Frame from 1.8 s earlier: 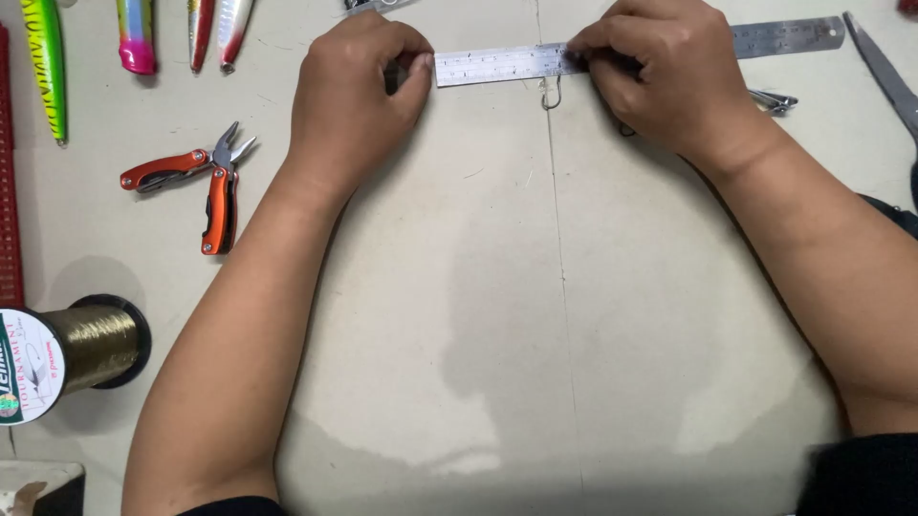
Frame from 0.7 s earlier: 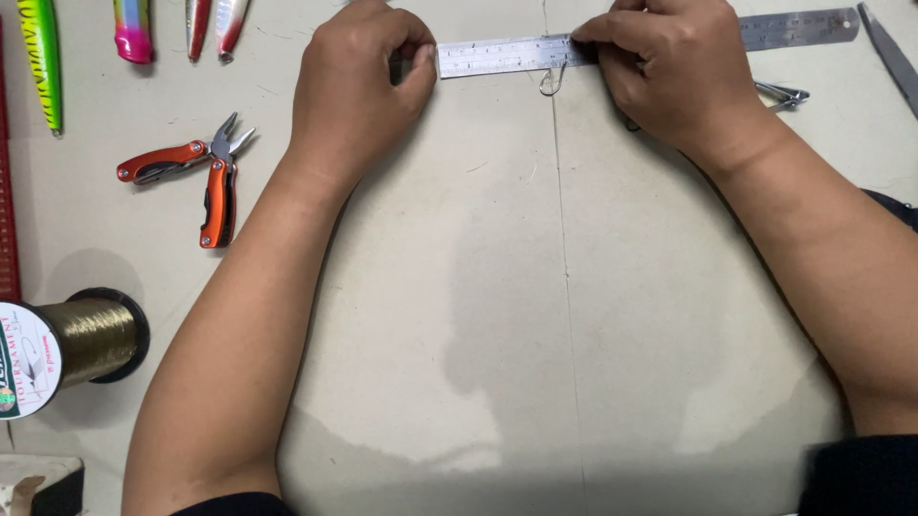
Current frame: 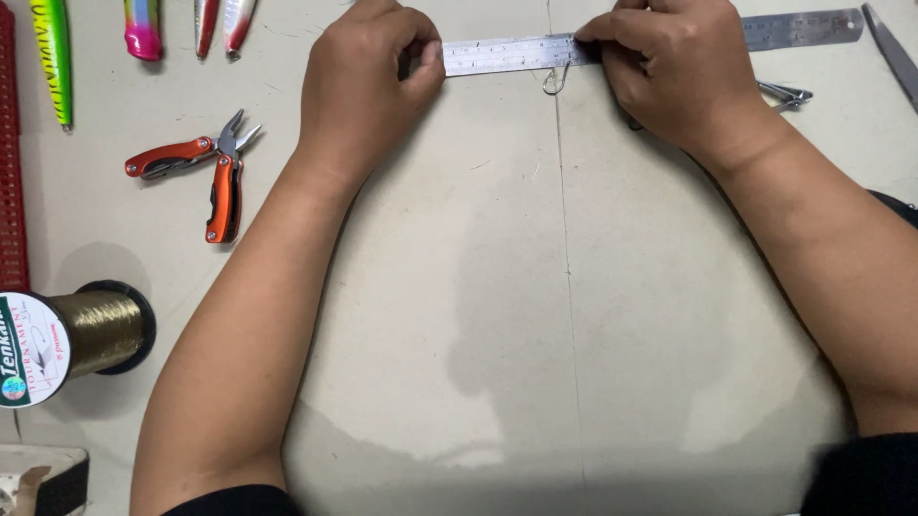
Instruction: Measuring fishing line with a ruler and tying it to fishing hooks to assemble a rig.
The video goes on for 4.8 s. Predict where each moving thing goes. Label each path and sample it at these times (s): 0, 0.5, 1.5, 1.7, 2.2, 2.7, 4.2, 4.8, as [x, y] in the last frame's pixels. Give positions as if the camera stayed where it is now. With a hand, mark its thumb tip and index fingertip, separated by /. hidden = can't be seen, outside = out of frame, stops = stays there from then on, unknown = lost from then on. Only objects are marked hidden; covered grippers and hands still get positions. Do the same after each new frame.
spool of gold fishing line: [69, 338] [69, 338] [69, 338] [69, 338] [69, 338] [69, 338] [150, 324] [154, 331]
fishing line rig with hooks: [554, 76] [648, 107] [503, 255] [502, 265] [499, 261] [498, 253] hidden hidden
left hand: [424, 52]/[430, 57] [453, 35]/[457, 48] [531, 153]/[534, 183] [522, 145]/[524, 175] [532, 142]/[528, 167] [515, 131]/[524, 156] [176, 385]/[90, 347] [175, 350]/[128, 334]
right hand: [613, 32]/[584, 33] [688, 69]/[674, 39] [554, 155]/[514, 170] [556, 159]/[528, 168] [541, 185]/[526, 192] [539, 146]/[528, 176] unknown

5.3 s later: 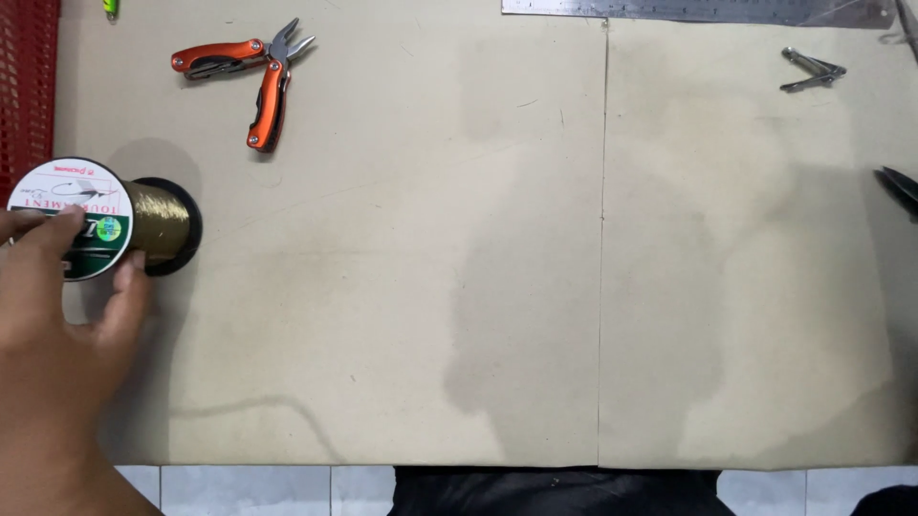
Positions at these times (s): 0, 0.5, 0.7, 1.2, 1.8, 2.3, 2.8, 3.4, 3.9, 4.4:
spool of gold fishing line: [103, 221] [63, 218] stops
fishing line rig with hooks: hidden [734, 82] [693, 95] [686, 76] [659, 81] [663, 84] [693, 78] [685, 83] [673, 60] outside
left hand: [115, 252]/[69, 212] [254, 218]/[236, 196] [471, 134]/[481, 152] outside outside/[607, 28] outside/[592, 17] outside [734, 10]/[728, 32] outside/[672, 15] outside

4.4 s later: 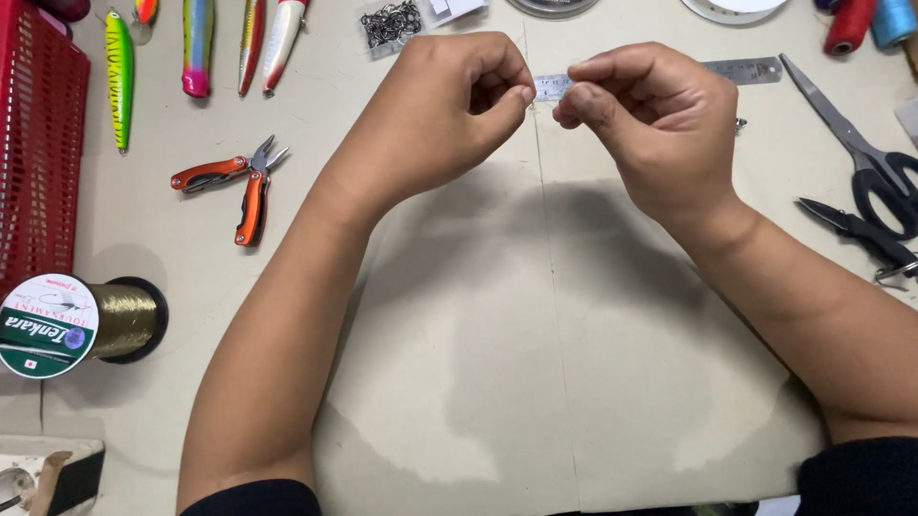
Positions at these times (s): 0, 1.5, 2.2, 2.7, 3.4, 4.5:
fishing line rig with hooks: [538, 97] [536, 112] [526, 120] [521, 111] [525, 101] [505, 121]
left hand: [520, 94]/[522, 109] [540, 122]/[558, 115] [546, 129]/[554, 135] [546, 123]/[553, 117] [550, 100]/[554, 105] [536, 51]/[545, 67]
right hand: [571, 90]/[578, 71] [552, 116]/[545, 125] [555, 118]/[545, 128] [560, 114]/[550, 116] [566, 85]/[564, 88] [585, 105]/[692, 5]

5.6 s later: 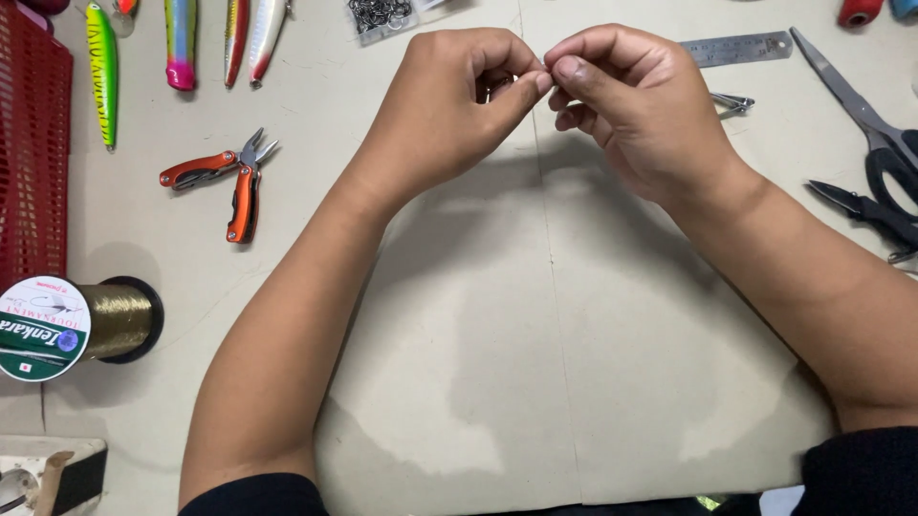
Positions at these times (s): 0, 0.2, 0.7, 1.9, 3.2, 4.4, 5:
fishing line rig with hooks: [545, 76] [543, 78] [485, 143] [539, 85] [516, 90] [484, 162] [484, 154]
left hand: [544, 81]/[534, 99] [538, 83]/[526, 101] [544, 73]/[542, 101] [521, 93]/[530, 101] [549, 77]/[542, 90] [554, 96]/[560, 108] [555, 70]/[557, 89]
right hand: [561, 65]/[551, 63] [559, 67]/[549, 66] [564, 53]/[561, 59] [568, 69]/[557, 29] [579, 47]/[584, 51] [585, 79]/[571, 56] [575, 65]/[577, 67]

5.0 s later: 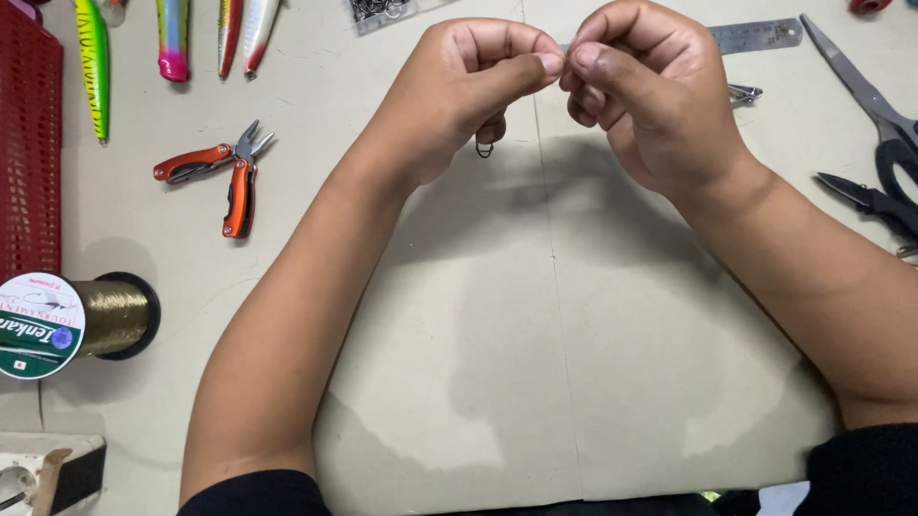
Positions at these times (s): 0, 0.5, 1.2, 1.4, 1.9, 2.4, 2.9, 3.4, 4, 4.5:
fishing line rig with hooks: [485, 146] [492, 133] [502, 66] [502, 66] [507, 77] [485, 148] [510, 77] [529, 76] [525, 72] [511, 86]
left hand: [559, 58]/[561, 78] [563, 52]/[561, 73] [542, 64]/[550, 84] [543, 64]/[548, 88] [552, 70]/[551, 101] [546, 76]/[543, 103] [542, 80]/[540, 100] [537, 77]/[534, 89] [516, 60]/[510, 78] [489, 72]/[512, 103]
right hand: [579, 53]/[581, 55] [589, 32]/[592, 34] [593, 35]/[595, 38] [597, 34]/[596, 38] [604, 39]/[609, 42] [603, 46]/[625, 14] [600, 45]/[598, 21] [552, 74]/[558, 77] [572, 54]/[574, 67] [561, 79]/[562, 83]

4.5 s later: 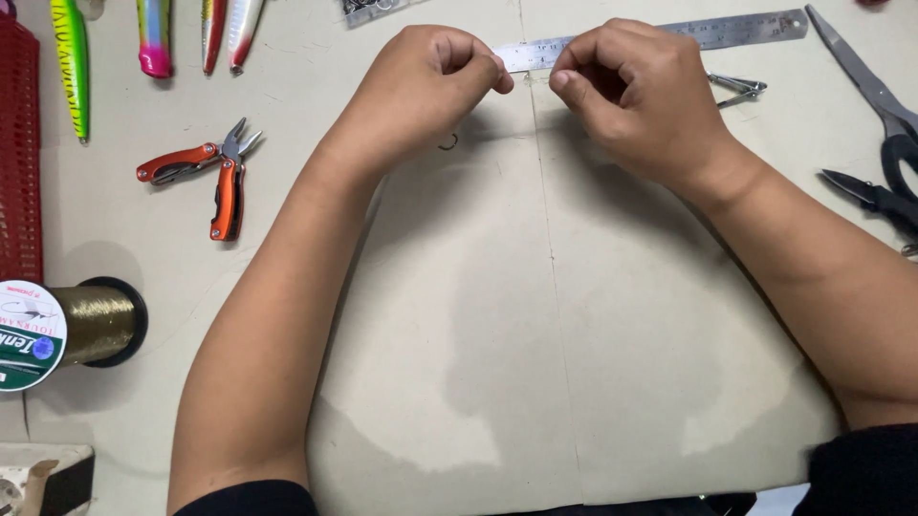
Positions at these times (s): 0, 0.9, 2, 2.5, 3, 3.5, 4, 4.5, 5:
fishing line rig with hooks: [509, 83] [518, 73] [538, 71] [534, 81] [533, 94] [526, 76] [534, 67] [495, 107] [485, 127]
left hand: [486, 69]/[511, 101] [491, 77]/[487, 101] [520, 70]/[451, 103] [519, 87]/[467, 120] [520, 96]/[469, 129] [507, 83]/[456, 120] [516, 67]/[463, 107] [471, 55]/[499, 34] [479, 72]/[509, 58]
right hand: [562, 75]/[563, 79] [568, 60]/[569, 67] [568, 64]/[572, 72] [576, 60]/[579, 69] [578, 39]/[601, 58] [568, 68]/[582, 40] [577, 53]/[563, 30] [599, 31]/[613, 50] [602, 30]/[614, 49]

